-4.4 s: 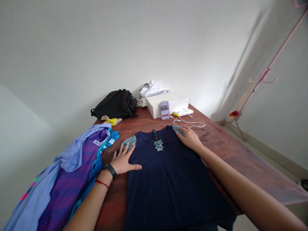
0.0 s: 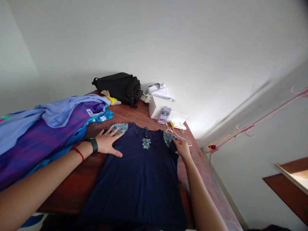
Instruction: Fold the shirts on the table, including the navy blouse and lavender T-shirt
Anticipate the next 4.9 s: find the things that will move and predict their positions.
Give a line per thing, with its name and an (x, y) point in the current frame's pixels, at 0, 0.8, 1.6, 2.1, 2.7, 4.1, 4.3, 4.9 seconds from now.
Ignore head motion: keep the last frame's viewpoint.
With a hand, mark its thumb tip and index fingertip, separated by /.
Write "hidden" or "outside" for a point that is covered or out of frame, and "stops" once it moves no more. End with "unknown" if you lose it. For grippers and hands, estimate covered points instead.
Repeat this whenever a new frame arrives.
navy blouse with patterned shoulders: (141, 176) (141, 175) (145, 177) (153, 177) (153, 179) (163, 168) stops
right hand: (173, 140)/(173, 143) (181, 136)/(180, 136) (155, 145)/(153, 144) (154, 144)/(157, 145) (163, 140)/(162, 145) (185, 137)/(181, 136) (184, 138)/(182, 136) (180, 138)/(177, 136)

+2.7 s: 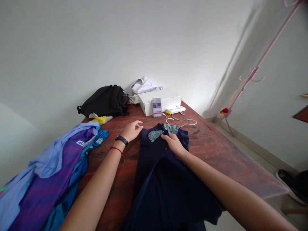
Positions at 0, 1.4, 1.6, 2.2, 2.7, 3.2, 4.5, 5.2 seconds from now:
navy blouse with patterned shoulders: (166, 180) (174, 163) (174, 164) (173, 163) (174, 162) (177, 166) (177, 166) (152, 169)
left hand: (143, 127)/(143, 124) (166, 129)/(168, 128) (165, 129)/(168, 128) (166, 131)/(172, 124) (163, 122)/(166, 122) (162, 123)/(160, 123) (164, 125)/(159, 122) (134, 132)/(131, 126)
right hand: (161, 135)/(163, 140) (182, 121)/(178, 122) (182, 123)/(179, 121) (178, 125)/(174, 124) (183, 122)/(181, 121) (182, 129)/(182, 129) (180, 130)/(182, 132) (158, 136)/(158, 133)

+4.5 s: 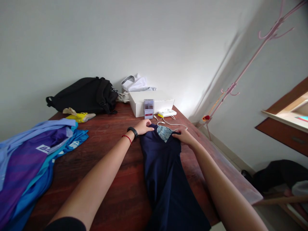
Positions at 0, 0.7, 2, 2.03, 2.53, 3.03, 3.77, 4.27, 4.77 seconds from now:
navy blouse with patterned shoulders: (166, 175) (141, 184) (130, 187) (130, 187) (130, 188) (131, 200) (132, 204) (133, 205) (135, 202)
left hand: (155, 129)/(150, 126) (122, 137)/(118, 130) (125, 141)/(122, 142) (125, 141)/(122, 142) (125, 141)/(120, 140) (148, 178)/(134, 178) outside outside outside
right hand: (171, 136)/(173, 137) (150, 142)/(150, 138) (150, 144)/(151, 146) (150, 143)/(152, 146) (141, 152)/(138, 150) (138, 157)/(136, 156) (138, 158)/(136, 156) (138, 157)/(136, 156) (145, 144)/(146, 139)

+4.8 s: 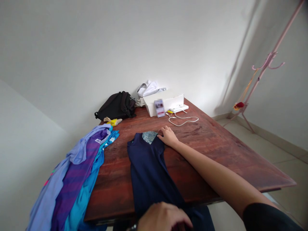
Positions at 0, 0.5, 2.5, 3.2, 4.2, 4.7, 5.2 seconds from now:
navy blouse with patterned shoulders: (151, 172) (156, 180) (154, 172) (153, 171) (154, 170) (157, 164) (158, 166)
left hand: (185, 226)/(187, 216) (162, 155)/(158, 158) (142, 137)/(138, 138) (141, 131)/(142, 134) (141, 137)/(141, 137) (150, 127)/(149, 119) (154, 143)/(152, 133)
right hand: (158, 136)/(159, 132) (162, 135)/(163, 137) (160, 136)/(161, 135) (160, 136)/(160, 134) (163, 133)/(163, 131) (168, 127)/(168, 125) (168, 128)/(167, 126)

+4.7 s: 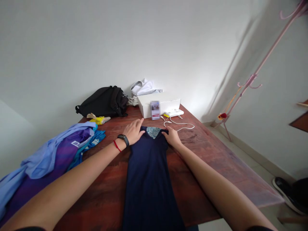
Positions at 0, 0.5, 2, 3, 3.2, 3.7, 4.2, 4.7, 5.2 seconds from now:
navy blouse with patterned shoulders: (149, 175) (150, 176) (152, 178) (150, 176) (147, 173) (144, 168) (144, 178) (143, 188) (141, 194)
left hand: (144, 131)/(144, 121) (148, 150)/(145, 137) (138, 138)/(134, 129) (133, 137)/(136, 129) (132, 134)/(134, 127) (130, 129)/(131, 123) (151, 150)/(151, 138) (147, 165)/(148, 151) outside/(134, 221)

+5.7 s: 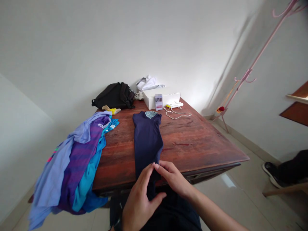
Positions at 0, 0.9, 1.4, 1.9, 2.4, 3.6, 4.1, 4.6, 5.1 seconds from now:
navy blouse with patterned shoulders: (147, 148) (148, 148) (148, 146) (147, 146) (148, 150) (138, 151) (145, 184) (155, 183) (155, 158)
left hand: (159, 191)/(153, 165) (151, 169)/(155, 174) (151, 168)/(157, 169) (152, 170)/(158, 169) (144, 184)/(151, 173) (132, 185)/(128, 194) (107, 230)/outside (119, 191)/(114, 188) (139, 134)/(138, 135)
right hand: (155, 164)/(150, 172) (153, 172)/(151, 169) (159, 167)/(158, 168) (160, 166)/(157, 167) (171, 152)/(170, 155) (169, 128)/(169, 127) (203, 174)/(195, 164) (205, 171)/(201, 161) (162, 131)/(162, 130)

